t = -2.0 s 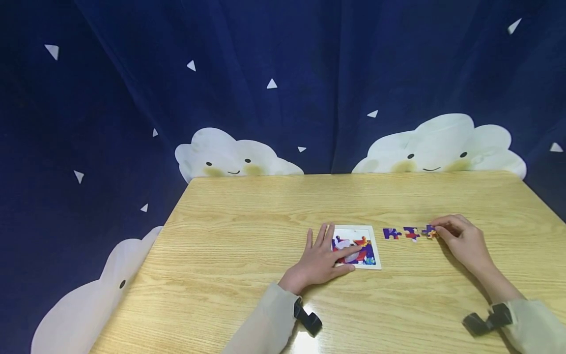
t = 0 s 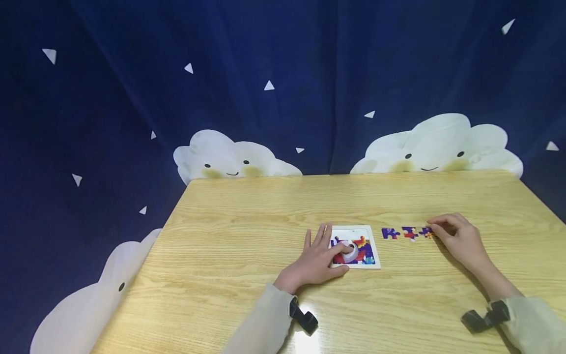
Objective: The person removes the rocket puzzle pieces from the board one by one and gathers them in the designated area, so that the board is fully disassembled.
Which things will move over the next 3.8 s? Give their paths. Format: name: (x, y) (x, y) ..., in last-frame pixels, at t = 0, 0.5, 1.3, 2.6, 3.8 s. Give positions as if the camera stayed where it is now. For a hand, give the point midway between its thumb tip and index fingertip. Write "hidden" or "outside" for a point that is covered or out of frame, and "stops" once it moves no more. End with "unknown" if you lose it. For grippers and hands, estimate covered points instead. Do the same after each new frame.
right hand: (433, 223) (423, 225) (369, 233) (339, 243) (339, 242)

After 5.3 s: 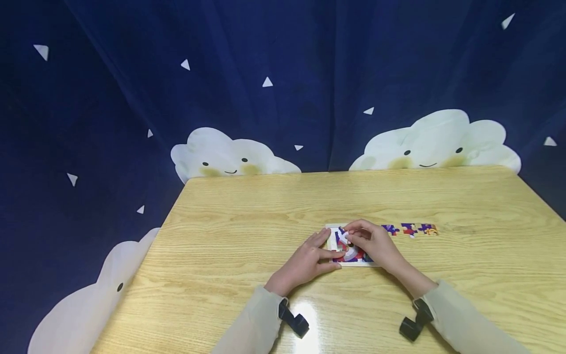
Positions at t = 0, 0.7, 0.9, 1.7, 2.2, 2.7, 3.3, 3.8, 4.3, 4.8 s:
white, purple and red puzzle piece: (343, 236) (363, 238) (368, 240) (391, 244) (393, 246) (393, 246) (391, 251) (391, 251) (391, 251) hidden
right hand: (348, 233) (367, 237) (373, 238) (396, 241) (399, 241) (399, 242) (401, 244) (400, 243) (389, 242) (366, 242)

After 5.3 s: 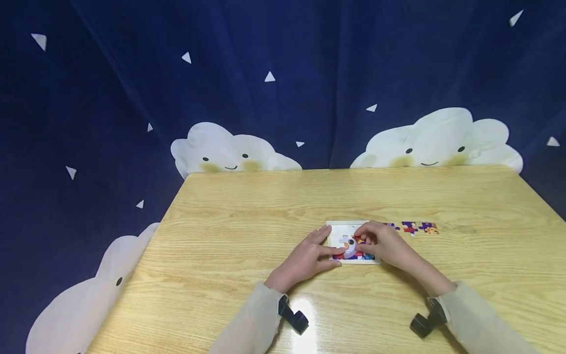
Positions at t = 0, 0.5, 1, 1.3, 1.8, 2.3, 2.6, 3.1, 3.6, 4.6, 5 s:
white rocket window puzzle piece: (350, 242) (350, 242) (351, 241) (350, 242) (350, 242) (350, 242) (350, 243) (351, 244) (352, 241) (389, 242) (402, 244)
right hand: (357, 242) (356, 242) (356, 242) (357, 241) (358, 239) (358, 239) (358, 240) (357, 242) (360, 238) (396, 236) (411, 236)

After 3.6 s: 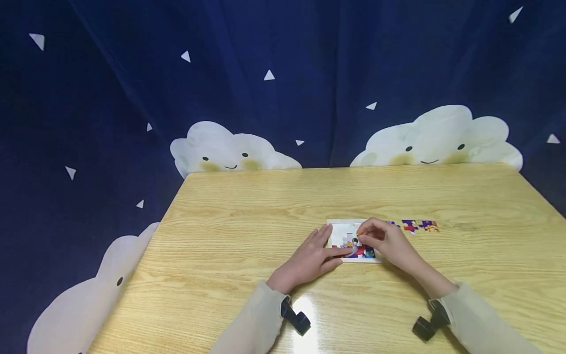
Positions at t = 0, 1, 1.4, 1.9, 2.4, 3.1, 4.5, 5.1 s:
white rocket window puzzle piece: (352, 240) (389, 241) (403, 242) (415, 244) (415, 243) (417, 243) hidden (423, 241)
right hand: (360, 237) (396, 234) (411, 234) (423, 235) (424, 236) (425, 235) (406, 236) (368, 240)

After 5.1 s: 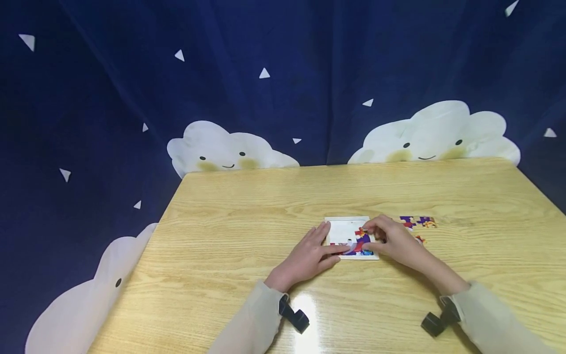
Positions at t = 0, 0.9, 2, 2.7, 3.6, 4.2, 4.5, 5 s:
red, orange and purple puzzle piece: (363, 235) (363, 235) (365, 231) (366, 230) (383, 233) (407, 234) (419, 236) (434, 238)
right hand: (366, 238) (364, 237) (367, 231) (367, 227) (386, 229) (411, 231) (422, 232) (438, 231)

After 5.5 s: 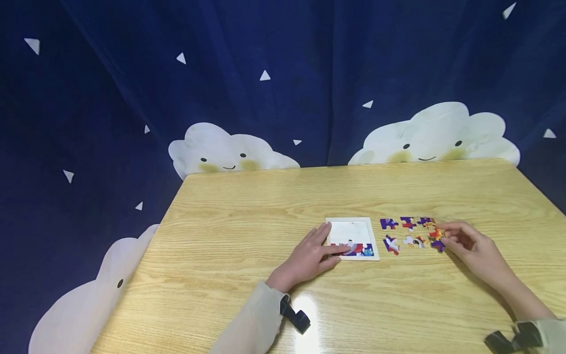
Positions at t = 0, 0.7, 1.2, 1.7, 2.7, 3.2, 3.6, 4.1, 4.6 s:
right hand: (443, 232) (443, 233) (441, 232) (443, 232) (377, 239) (351, 245) (347, 249) stops

